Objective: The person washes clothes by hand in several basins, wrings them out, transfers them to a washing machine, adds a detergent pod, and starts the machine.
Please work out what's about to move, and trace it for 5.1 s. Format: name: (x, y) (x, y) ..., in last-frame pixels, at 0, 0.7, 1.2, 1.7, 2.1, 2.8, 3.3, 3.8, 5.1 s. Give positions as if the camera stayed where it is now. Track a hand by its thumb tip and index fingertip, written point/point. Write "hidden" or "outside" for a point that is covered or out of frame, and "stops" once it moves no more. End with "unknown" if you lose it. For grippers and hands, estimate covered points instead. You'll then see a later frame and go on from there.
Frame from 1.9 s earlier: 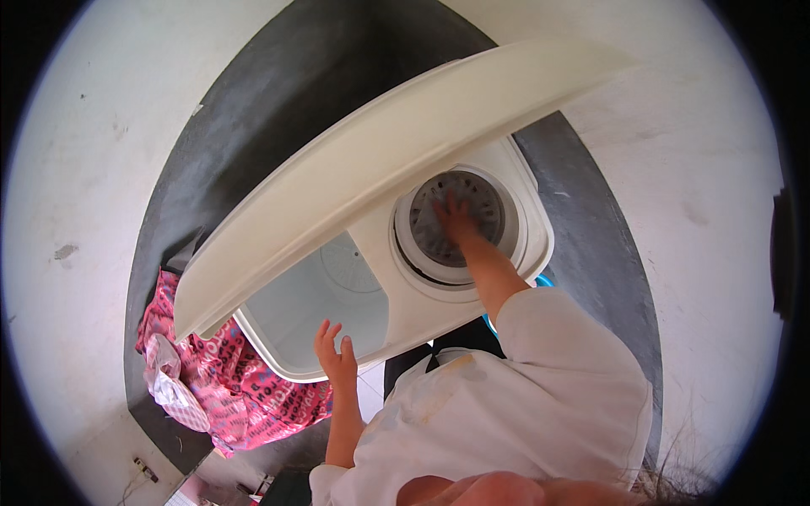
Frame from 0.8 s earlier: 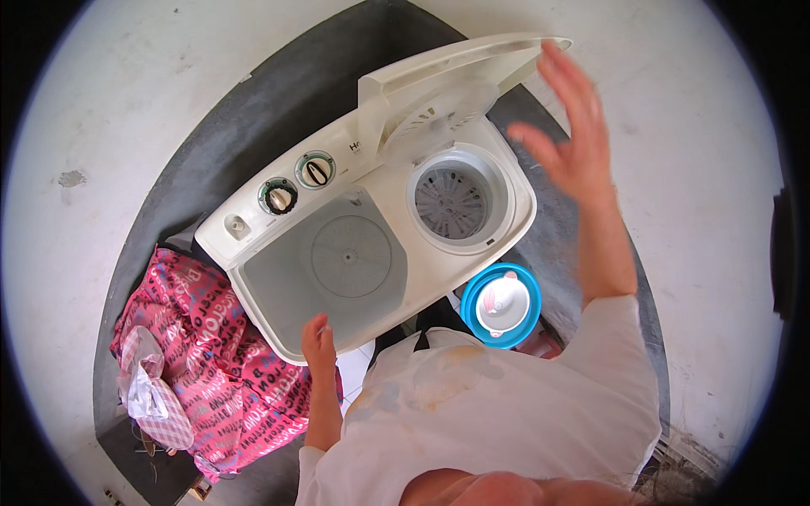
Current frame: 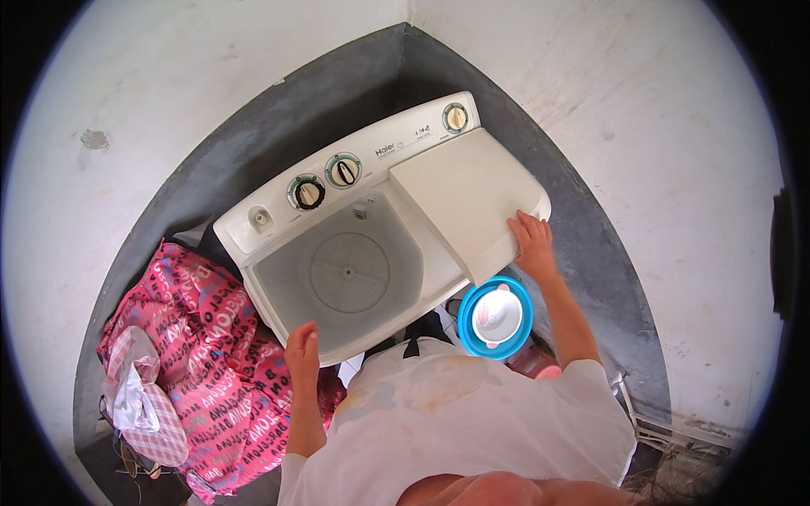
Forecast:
cream outer spin-tub lid: (468, 200) (446, 209) (446, 209) (446, 209) (446, 209) (446, 209) hidden hidden hidden
left hand: (311, 336)/(311, 328) (310, 372)/(307, 363) (342, 394)/(337, 387) (350, 407)/(343, 402) (357, 444)/(351, 441) outside outside outside/(390, 501) outside
right hand: (518, 243)/(512, 222) (469, 156)/(471, 153) (458, 109)/(466, 126) (453, 109)/(446, 106) (447, 109)/(428, 110) (198, 352)/(195, 357) (174, 483)/(179, 485) outside outside

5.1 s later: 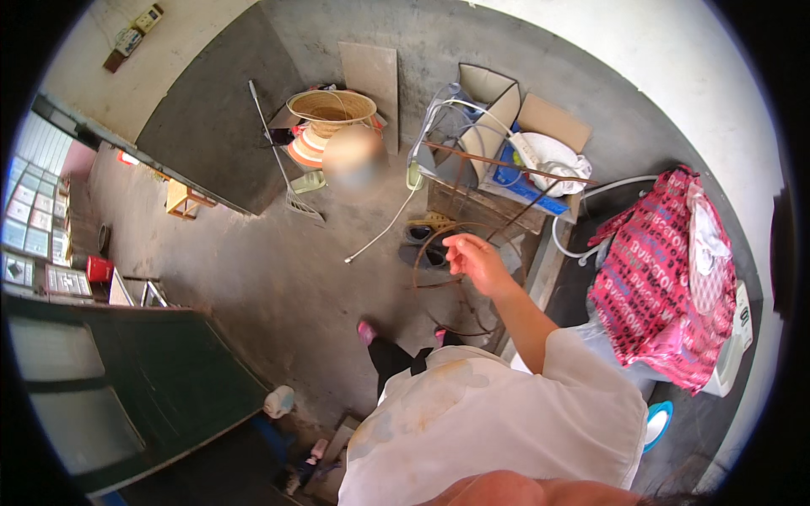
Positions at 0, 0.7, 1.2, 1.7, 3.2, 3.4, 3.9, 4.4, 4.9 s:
white power cord with plug: (424, 133) (424, 133) (424, 133) (473, 125) (463, 154) (435, 139) (437, 155) (438, 155) (416, 147)
left hand: (354, 437)/(354, 435) (268, 344)/(269, 343) (303, 186)/(308, 187) (480, 133)/(489, 127) (492, 133)/(493, 140) (418, 112)/(424, 117) (404, 147)/(406, 147) (414, 148)/(415, 146) (383, 109)/(388, 105)
right hand: (464, 238)/(449, 241) (380, 165)/(371, 161) (398, 197)/(395, 196) (424, 276)/(424, 272) (451, 135)/(456, 133) (461, 138)/(455, 137) (472, 144)/(466, 139) (476, 140)/(471, 135) (367, 135)/(368, 134)

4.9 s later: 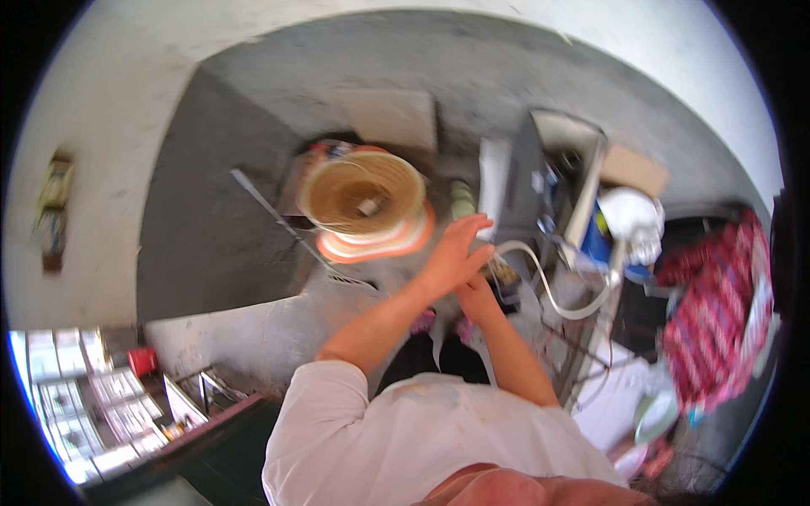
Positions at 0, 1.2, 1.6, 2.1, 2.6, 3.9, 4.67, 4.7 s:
white power cord with plug: (504, 248) (340, 241) (242, 263) (185, 228) (164, 190) (544, 139) stops
left hand: (480, 246)/(480, 230) (205, 299)/(207, 294) (186, 239)/(193, 234) (185, 215)/(177, 203) (76, 310)/(63, 319) (78, 312)/(64, 321) (84, 281)/(71, 290) (88, 274)/(74, 282)
right hand: (456, 272)/(451, 260) (612, 137)/(596, 127) (556, 98)/(564, 99) (142, 218)/(147, 215) (79, 151)/(91, 169) (65, 149)/(79, 132) (213, 207)/(216, 174) (254, 215)/(255, 180)

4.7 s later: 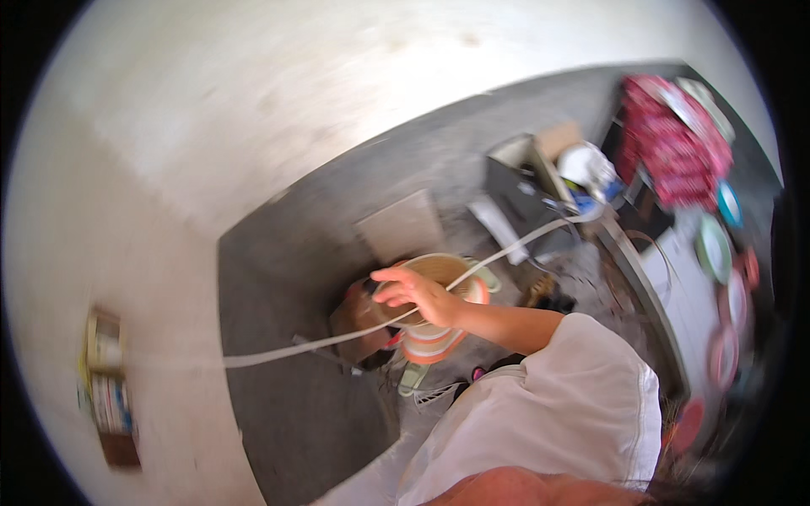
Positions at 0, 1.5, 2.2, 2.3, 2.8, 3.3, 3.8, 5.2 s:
left hand: (182, 485)/(163, 498) (656, 310)/(661, 292) (697, 334)/(699, 329) (682, 329)/(683, 324) (648, 322)/(645, 320) (742, 271)/(739, 271) unknown
right hand: (412, 285)/(381, 278) (675, 482)/(675, 468) (688, 476)/(686, 465) (696, 471)/(694, 462) unknown

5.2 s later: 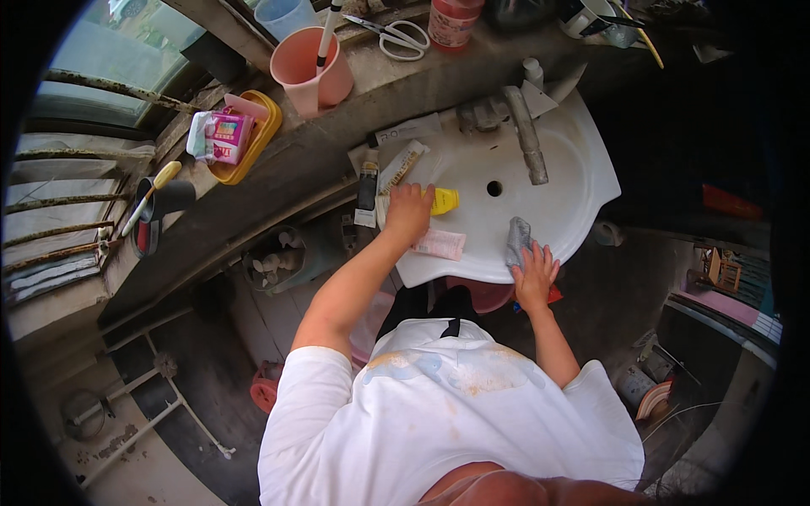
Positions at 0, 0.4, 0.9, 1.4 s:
yellow tube: (438, 200) (396, 166) (394, 172) (420, 173)
left hand: (421, 209)/(429, 185) (393, 195)/(383, 167) (382, 192)/(375, 183) (402, 180)/(393, 156)

